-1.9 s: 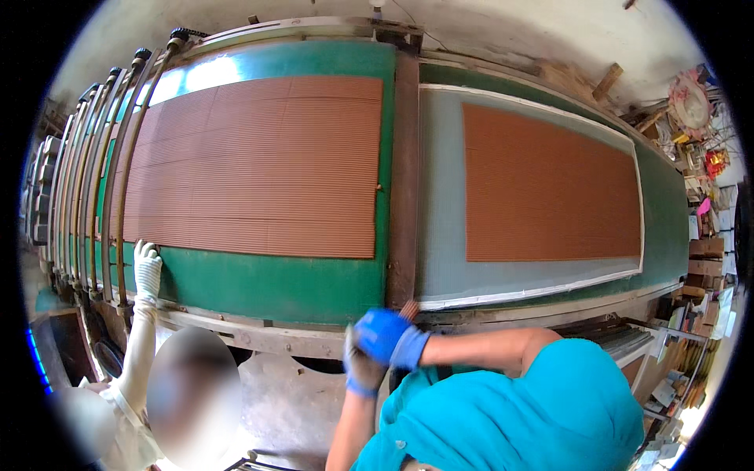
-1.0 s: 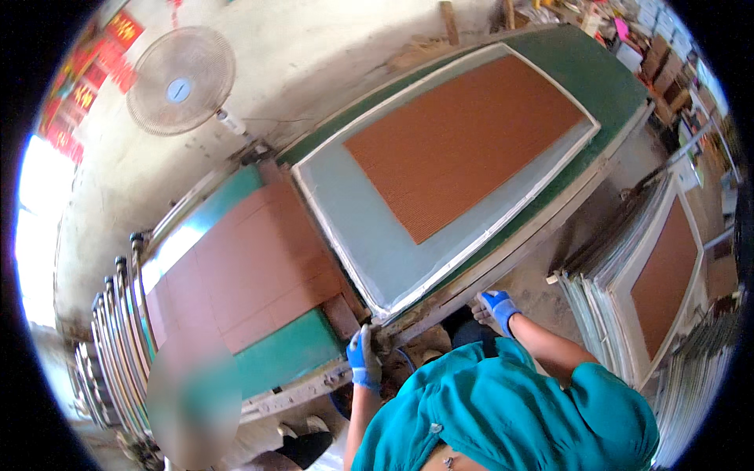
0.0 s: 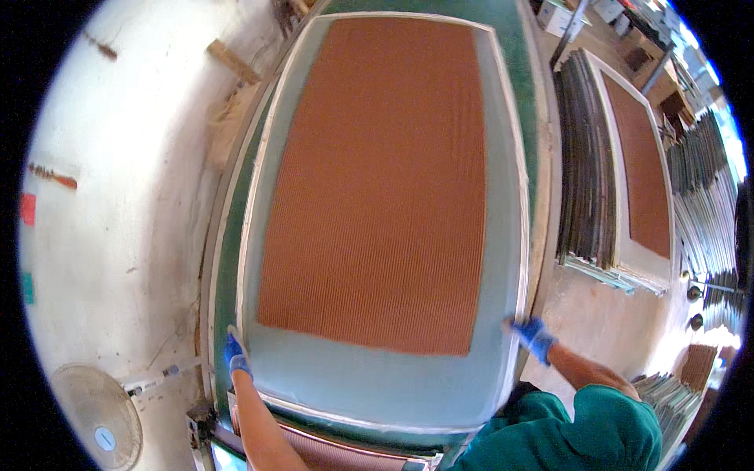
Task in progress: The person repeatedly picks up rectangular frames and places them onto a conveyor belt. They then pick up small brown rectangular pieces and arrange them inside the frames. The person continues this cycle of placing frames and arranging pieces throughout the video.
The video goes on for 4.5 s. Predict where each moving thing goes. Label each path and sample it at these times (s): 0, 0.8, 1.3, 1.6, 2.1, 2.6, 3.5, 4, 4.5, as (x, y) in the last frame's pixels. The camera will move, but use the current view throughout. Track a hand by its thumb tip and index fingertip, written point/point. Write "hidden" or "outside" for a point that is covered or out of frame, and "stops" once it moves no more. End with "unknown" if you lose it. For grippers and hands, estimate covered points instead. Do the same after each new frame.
white-edged mesh frame with brown sheet: (379, 194) (500, 257) (606, 242) (645, 202) (655, 182) (630, 173) (643, 171) stops
left hand: (233, 329)/(232, 330) outside outside/(524, 460) (637, 279)/(633, 275) (626, 194)/(619, 198) (592, 232)/(588, 237) (552, 429)/(557, 423) outside/(523, 466) outside
right hand: (506, 325)/(508, 327) (656, 299)/(644, 299) (690, 289)/(678, 300) (699, 257)/(693, 266) (696, 226)/(692, 238) (665, 237)/(659, 246) (585, 315)/(584, 309) (445, 451)/(438, 444) outside

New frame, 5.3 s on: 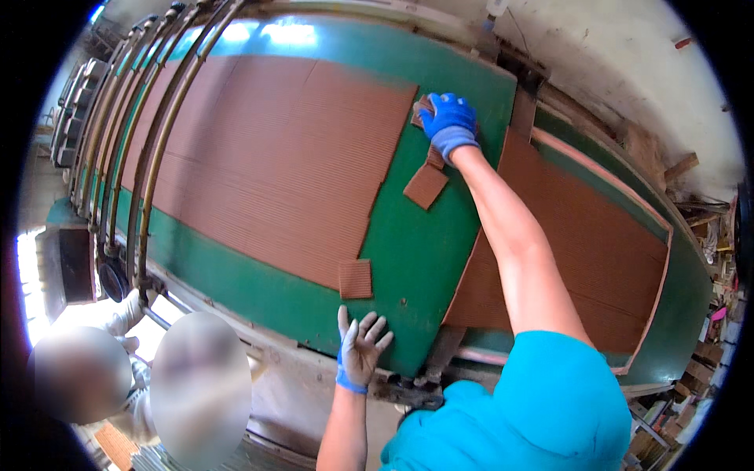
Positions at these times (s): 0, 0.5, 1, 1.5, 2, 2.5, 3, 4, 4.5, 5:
pink-edged mesh frame with brown sheet: (583, 253) (583, 253) (583, 253) (583, 253) (594, 273) (643, 295) (649, 375) outside outside outside
bunch of brown ribbed scraps: (428, 151) (393, 360) hidden hidden hidden hidden hidden hidden hidden hidden
left hand: (353, 324)/(344, 308) (371, 356)/(391, 346) (309, 414)/(310, 405) (489, 339)/(489, 338) (551, 129)/(546, 119) (597, 158)/(582, 147) (661, 287)/(646, 292) (615, 428)/(606, 427) (601, 441)/(595, 439) (565, 424)/(558, 420)
right hand: (416, 116)/(429, 107) (378, 368)/(384, 362) (385, 420)/(388, 413) (521, 378)/(513, 379) (518, 357)/(505, 362) (574, 383)/(565, 382) (590, 441)/(581, 437) outside outside outside

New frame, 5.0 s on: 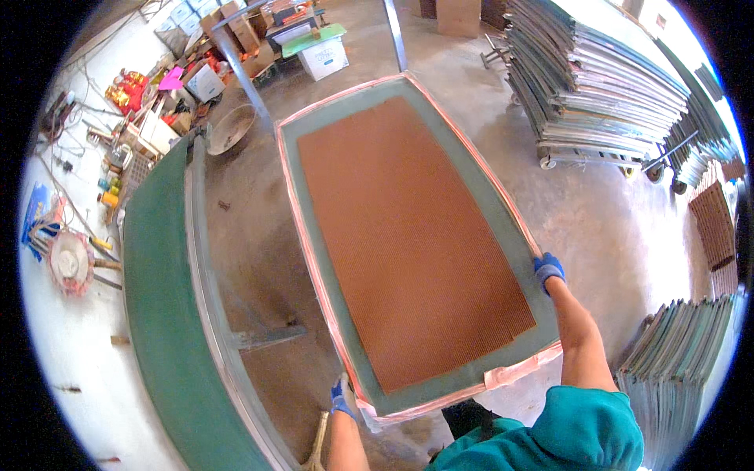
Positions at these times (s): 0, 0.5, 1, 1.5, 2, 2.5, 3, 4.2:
left hand: (343, 375)/(353, 373) outside outside outside outside outside outside outside
right hand: (535, 258)/(545, 259) (411, 392)/(411, 380) outside/(384, 468) outside outside outside outside outside

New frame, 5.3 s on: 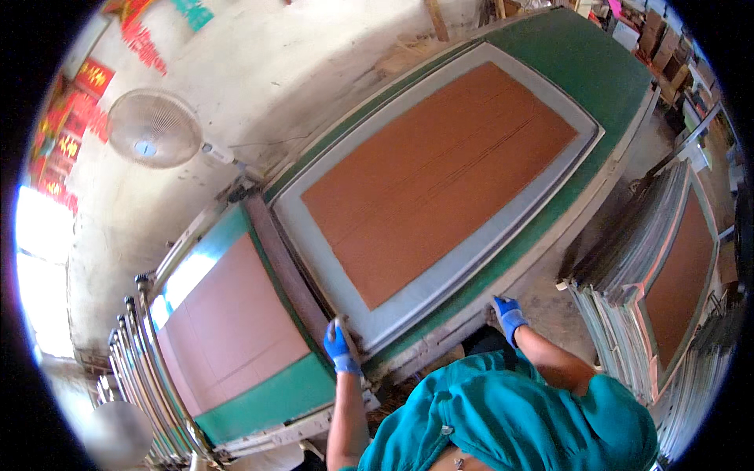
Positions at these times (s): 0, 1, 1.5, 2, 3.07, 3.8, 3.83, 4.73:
gray-edged mesh frame with brown sheet: (436, 183) (490, 126) (576, 213) (637, 334) (720, 291) (710, 298) (710, 298) hidden
left hand: (338, 318)/(345, 316) (336, 138)/(330, 143) (366, 218)/(373, 231) (430, 288)/(435, 291) (636, 252)/(630, 257) (519, 350)/(509, 350) (506, 360)/(497, 360) (440, 450)/(444, 446)
right hand: (489, 299)/(483, 309) (540, 242)/(536, 254) (622, 298)/(617, 303) (643, 366)/(635, 369) (685, 366)/(677, 373) (640, 318)/(639, 317) (632, 317)/(631, 315) (445, 312)/(446, 311)

